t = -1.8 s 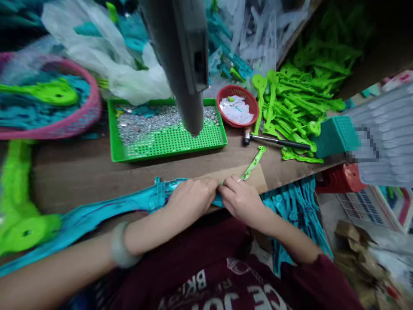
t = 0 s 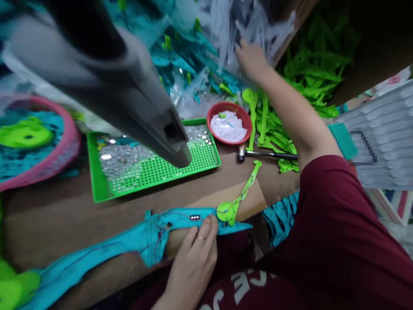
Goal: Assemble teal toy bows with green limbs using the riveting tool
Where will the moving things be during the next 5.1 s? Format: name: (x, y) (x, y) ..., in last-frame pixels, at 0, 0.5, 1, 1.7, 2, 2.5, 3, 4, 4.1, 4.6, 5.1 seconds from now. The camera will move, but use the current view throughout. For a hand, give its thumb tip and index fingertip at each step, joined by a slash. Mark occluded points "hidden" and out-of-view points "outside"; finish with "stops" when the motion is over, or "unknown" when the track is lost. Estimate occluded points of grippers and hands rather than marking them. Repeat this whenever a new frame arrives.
translucent plastic blade insert: hidden (319, 115) (264, 172) (270, 172) (264, 181) (274, 193) (243, 221) (234, 222) (233, 222) (232, 217) (258, 187)
left hand: (206, 249)/(217, 231) (210, 242)/(219, 227) (211, 241)/(219, 226) (211, 242)/(219, 227) (211, 239)/(220, 224) (212, 235)/(225, 216) (213, 240)/(225, 219) (215, 234)/(226, 219) (215, 234)/(226, 219) (218, 234)/(221, 226) (219, 234)/(225, 218)
right hand: (241, 62)/(242, 67) (309, 130)/(287, 127) (261, 199)/(247, 190) (257, 199)/(248, 191) (265, 189)/(270, 177) (267, 213)/(271, 215) (247, 230)/(235, 223) (244, 227)/(231, 219) (244, 228)/(232, 221) (244, 228)/(232, 221) (256, 207)/(248, 205)

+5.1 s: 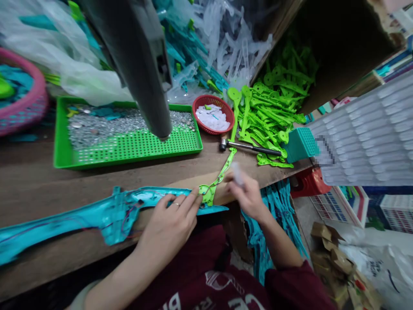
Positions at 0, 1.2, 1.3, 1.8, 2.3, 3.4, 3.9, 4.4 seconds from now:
translucent plastic blade insert: (237, 176) (209, 204) (209, 202) (219, 187) (246, 170) (225, 172) (227, 167) (227, 167)
left hand: (193, 208)/(201, 197) (191, 208)/(198, 202) (191, 208)/(197, 205) (192, 206)/(201, 197) (192, 206)/(200, 197) (182, 211)/(197, 208) unknown
right hand: (231, 183)/(224, 183) (217, 207)/(209, 201) (217, 207)/(209, 202) (225, 193)/(220, 194) (242, 169)/(241, 172) (233, 162)/(232, 157) (274, 71)/(278, 71) (274, 71)/(278, 75)

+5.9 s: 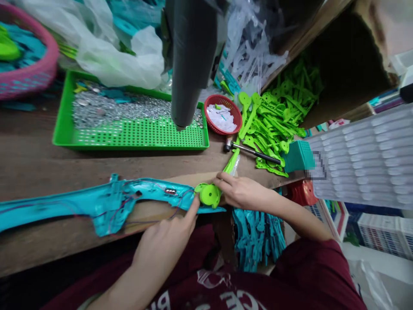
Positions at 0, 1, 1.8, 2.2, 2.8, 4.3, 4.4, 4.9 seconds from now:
translucent plastic blade insert: (234, 166) (234, 166) (234, 166) (234, 166) (233, 184) (236, 181) (232, 181) (229, 177)
left hand: (185, 217)/(193, 198) (184, 218)/(191, 196) (187, 221)/(198, 205) (192, 211)/(207, 201) (190, 215)/(205, 205) (230, 181)/(225, 187) (229, 181)/(225, 187) (222, 185)/(221, 188)
right hand: (223, 196)/(212, 184) (210, 208)/(208, 190) (203, 210)/(198, 189) (213, 206)/(208, 187) (237, 153)/(238, 157) (247, 154)/(237, 159) (245, 153)/(236, 159) (239, 157)/(234, 164)

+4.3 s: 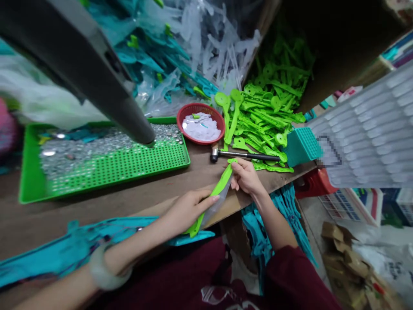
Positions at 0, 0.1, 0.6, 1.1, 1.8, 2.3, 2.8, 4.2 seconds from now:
translucent plastic blade insert: (219, 198) (217, 199) (216, 193) (207, 204) (195, 197) (183, 201) stops
green limb cover half: (216, 191) (215, 192) (212, 190) (206, 197) (196, 192) (188, 199) stops
gray electric riveting driver: (87, 69) (87, 69) (87, 69) (87, 69) (87, 69) (144, 54) (156, 100) (246, 151)
left hand: (219, 196)/(220, 200) (218, 195)/(219, 200) (212, 201)/(215, 201) (199, 211)/(209, 199) (188, 204)/(191, 202) (153, 160)/(158, 148) (165, 257)/(177, 231) (162, 257)/(183, 225)
right hand: (231, 161)/(225, 167) (229, 161)/(225, 167) (224, 166)/(224, 172) (215, 182)/(218, 186) (162, 147)/(168, 106) (106, 72)/(126, 76) (122, 108)/(147, 105) (219, 161)/(221, 150)

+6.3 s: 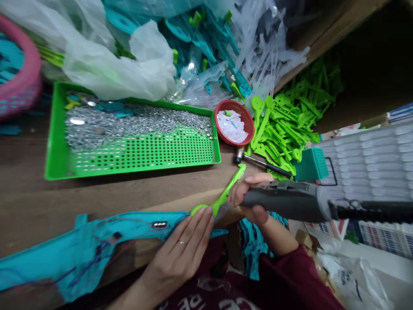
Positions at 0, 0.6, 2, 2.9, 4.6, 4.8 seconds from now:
teal toy bow body half: (68, 254) (68, 254) (68, 254) (68, 254) (47, 270) (23, 285)
gray electric riveting driver: (287, 201) (226, 91) (298, 305) (296, 202) (291, 204) (291, 204)
left hand: (204, 240)/(215, 218) (200, 235)/(212, 216) (198, 237)/(209, 217) (200, 232)/(211, 218) (65, 293)/(84, 279) (45, 297)/(76, 283)
right hand: (248, 208)/(243, 185) (186, 91)/(190, 83) (245, 290)/(218, 271) (254, 211)/(245, 179) (238, 231)/(252, 218) (129, 292)/(120, 287)

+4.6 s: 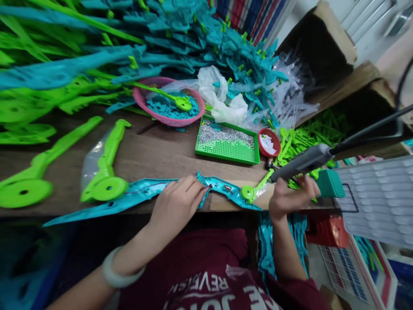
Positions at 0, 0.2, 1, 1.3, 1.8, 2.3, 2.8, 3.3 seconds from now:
left hand: (204, 189)/(202, 193) (207, 181)/(205, 188) (195, 191)/(210, 181) (203, 192)/(206, 190) (202, 190)/(207, 185) (202, 191)/(207, 188) stops
right hand: (277, 179)/(284, 174) (220, 203)/(218, 198) (215, 192)/(212, 192) (212, 180)/(210, 183) (210, 178)/(211, 184) (208, 181)/(210, 186) (209, 179)/(208, 182) (212, 183)/(212, 181)

